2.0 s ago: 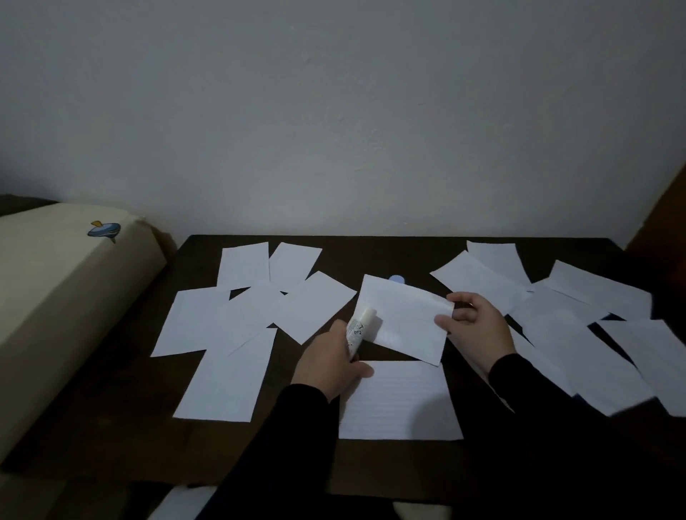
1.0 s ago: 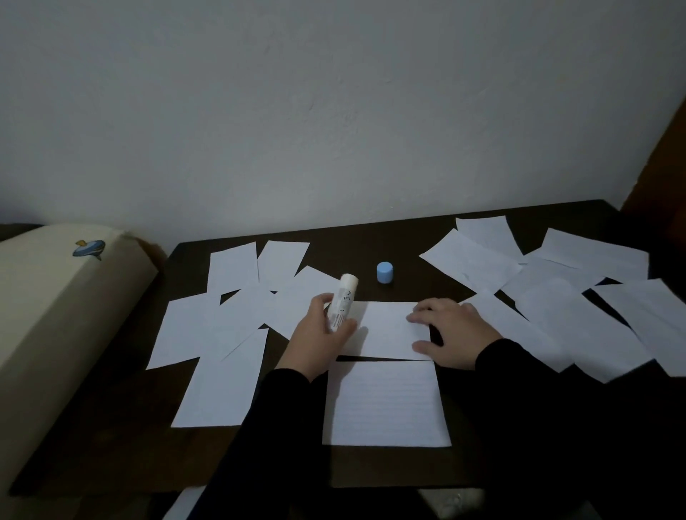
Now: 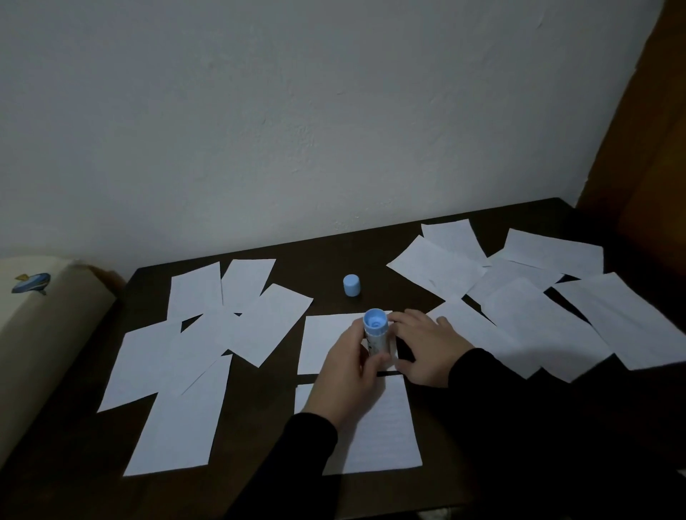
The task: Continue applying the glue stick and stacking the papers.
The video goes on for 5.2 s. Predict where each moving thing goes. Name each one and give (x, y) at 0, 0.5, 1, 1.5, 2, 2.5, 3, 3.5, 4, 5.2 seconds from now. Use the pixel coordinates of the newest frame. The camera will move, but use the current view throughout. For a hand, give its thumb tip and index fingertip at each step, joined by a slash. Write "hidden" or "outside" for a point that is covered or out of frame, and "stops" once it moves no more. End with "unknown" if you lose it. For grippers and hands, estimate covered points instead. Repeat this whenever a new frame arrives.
white and blue glue stick: (377, 332) (338, 333) (301, 331) (258, 315) (268, 302) (279, 299) (314, 309) (355, 328) (318, 327) (269, 306)
white paper sheet: (343, 341) (359, 342) (350, 342) (346, 343) (353, 333) (362, 330) (351, 329) (340, 321) (348, 330) (355, 339)
left hand: (387, 347)/(383, 319) (347, 348)/(343, 317) (310, 346)/(306, 328) (277, 313)/(251, 296) (286, 302)/(262, 285) (297, 301)/(271, 282) (335, 318)/(319, 297) (369, 343)/(364, 325) (327, 342)/(321, 315) (283, 304)/(258, 286)
right hand: (392, 359)/(380, 326) (394, 361)/(379, 325) (391, 361)/(378, 325) (356, 328)/(363, 301) (366, 307)/(376, 311) (388, 312)/(395, 318) (377, 332)/(390, 336) (372, 354)/(368, 328) (371, 358)/(365, 326) (352, 319)/(366, 295)

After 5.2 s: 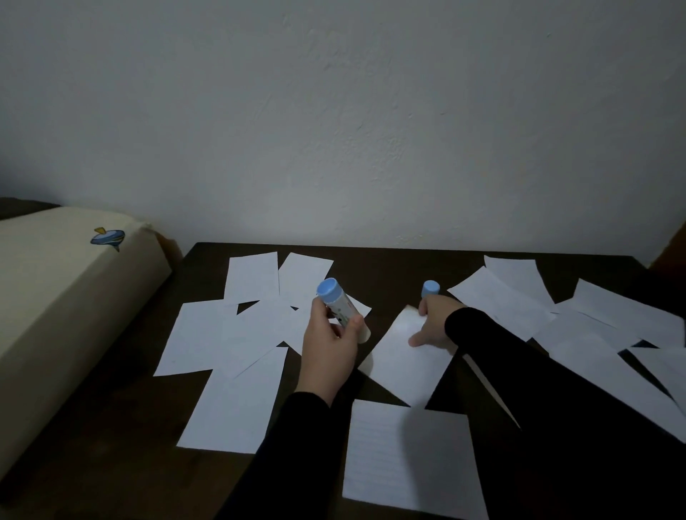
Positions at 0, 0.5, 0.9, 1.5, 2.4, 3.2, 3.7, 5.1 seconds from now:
white and blue glue stick: (343, 309) (372, 311) (419, 341) (440, 360) (349, 320) (343, 305) (371, 310) (393, 345)
white paper sheet: (408, 358) (416, 350) (428, 362) (408, 358) (415, 358) (409, 357) (427, 348) (422, 355)
left hand: (360, 310)/(335, 286) (391, 321)/(371, 298) (437, 355)/(423, 328) (448, 377)/(442, 343) (367, 323)/(345, 302) (363, 310)/(337, 287) (391, 317)/(369, 295) (404, 363)/(387, 310)
right hand: (411, 338)/(425, 316) (443, 334)/(437, 325) (445, 371)/(441, 346) (451, 389)/(441, 355) (438, 378)/(443, 356) (418, 345)/(428, 337) (443, 342)/(462, 355) (446, 388)/(440, 350)

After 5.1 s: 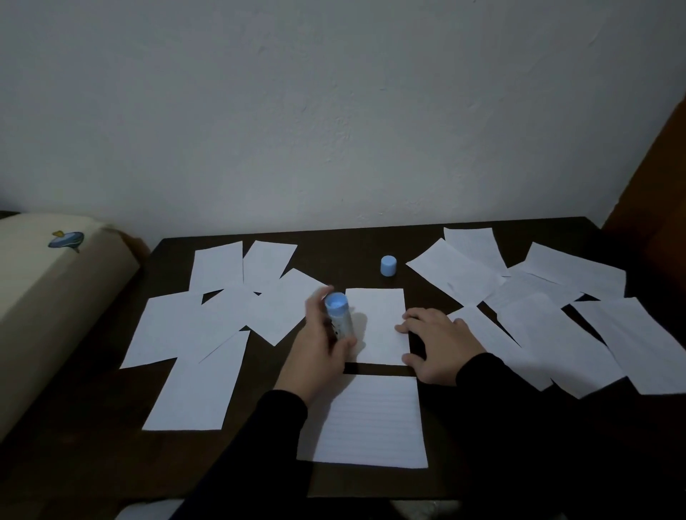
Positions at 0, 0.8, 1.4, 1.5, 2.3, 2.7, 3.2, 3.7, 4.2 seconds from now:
white and blue glue stick: (341, 318) (327, 292) (303, 301) (298, 305) (299, 314) stops
white paper sheet: (376, 326) (374, 326) (375, 327) (374, 328) (384, 324) (381, 326) (381, 329) (374, 330) (395, 352)
lined white paper sheet: (499, 346) (499, 346) (499, 346) (499, 346) (476, 361) (475, 361) (481, 363) (443, 337) (388, 308)
left hand: (353, 334)/(334, 285) (328, 307)/(315, 309) (326, 314)/(304, 299) (320, 317)/(297, 304) (371, 325)/(364, 311) (365, 339)/(363, 323) (358, 342)/(365, 322) (390, 335)/(393, 306) (350, 313)/(344, 305)
right hand: (398, 354)/(394, 321) (393, 353)/(391, 320) (381, 341)/(383, 313) (377, 342)/(384, 313) (446, 339)/(479, 325) (440, 350)/(469, 316) (462, 328)/(458, 308) (417, 306)/(409, 305) (423, 308)/(431, 304)

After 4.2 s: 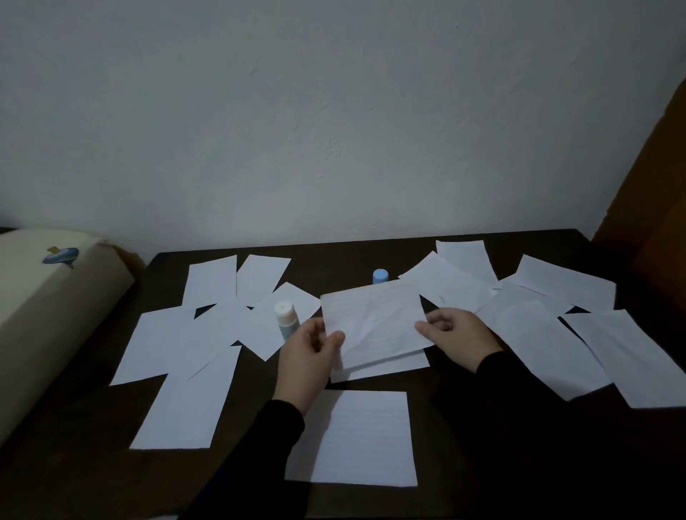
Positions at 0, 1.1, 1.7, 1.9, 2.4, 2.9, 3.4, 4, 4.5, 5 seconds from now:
white and blue glue stick: (288, 325) (288, 325) (288, 325) (288, 325) (288, 325) (290, 330) (289, 324) (261, 323) (261, 330) (247, 319)
lined white paper sheet: (376, 323) (377, 344) (371, 343) (368, 344) (371, 345) (370, 346) (370, 344) (348, 368) (353, 411) (361, 418)
left hand: (340, 328)/(334, 320) (352, 332)/(348, 331) (372, 347)/(356, 320) (367, 350)/(341, 322) (349, 367)/(332, 335) (308, 349)/(286, 366) (302, 331)/(284, 316) (277, 331)/(255, 314) (276, 341)/(253, 323) (259, 325)/(236, 310)
right hand: (413, 322)/(422, 317) (401, 331)/(408, 308) (371, 348)/(367, 319) (373, 350)/(380, 315) (394, 365)/(410, 332) (384, 337)/(391, 313) (380, 345)/(393, 304) (362, 366)/(362, 343) (365, 405)/(363, 369) (315, 361)/(317, 342)

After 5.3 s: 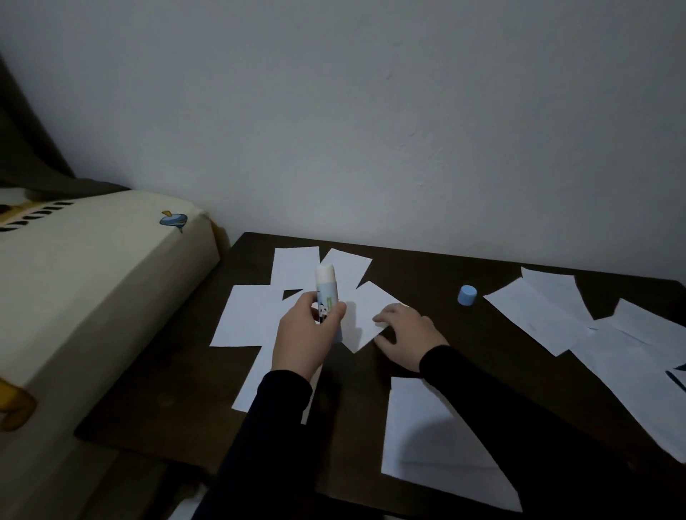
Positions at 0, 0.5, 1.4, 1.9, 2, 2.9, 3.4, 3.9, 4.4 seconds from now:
white and blue glue stick: (328, 300) (350, 294) (430, 326) (447, 328) (459, 334) (421, 315) (399, 306) (364, 295) (394, 301)
small white paper sheet: (366, 314) (387, 317) (464, 335) (472, 338) (467, 337) (473, 338) (467, 335) (464, 332) (467, 325)
left hand: (342, 298)/(319, 289) (362, 295)/(342, 289) (439, 308)/(431, 312) (476, 335)/(458, 307) (487, 343)/(476, 313) (439, 323)/(431, 287) (417, 312)/(401, 281) (381, 282)/(361, 277) (415, 290)/(395, 279)
right hand: (375, 333)/(372, 314) (378, 344)/(384, 320) (466, 365)/(469, 337) (475, 365)/(473, 337) (477, 366)/(473, 338) (472, 371)/(472, 340) (474, 358)/(474, 342) (480, 349)/(475, 339) (461, 357)/(477, 340)

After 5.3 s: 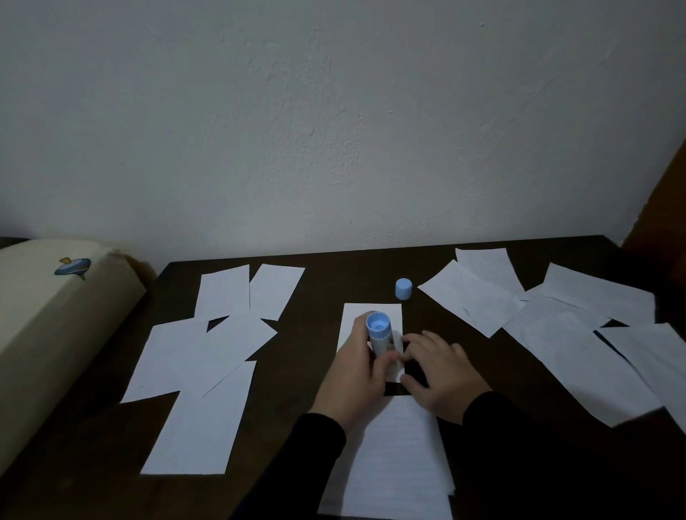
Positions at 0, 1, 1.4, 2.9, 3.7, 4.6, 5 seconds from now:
white and blue glue stick: (382, 337) (342, 336) (311, 320) (365, 333) (360, 334) (293, 313) (318, 309)
left hand: (396, 347)/(386, 314) (352, 349)/(344, 312) (327, 329)/(306, 299) (382, 348)/(356, 307) (367, 354)/(357, 308) (311, 322)/(279, 294) (337, 319)/(302, 288)
right hand: (398, 370)/(396, 357) (400, 373)/(394, 355) (377, 374)/(382, 357) (406, 365)/(397, 350) (409, 366)/(397, 344) (406, 369)/(396, 347) (394, 350)/(391, 336)

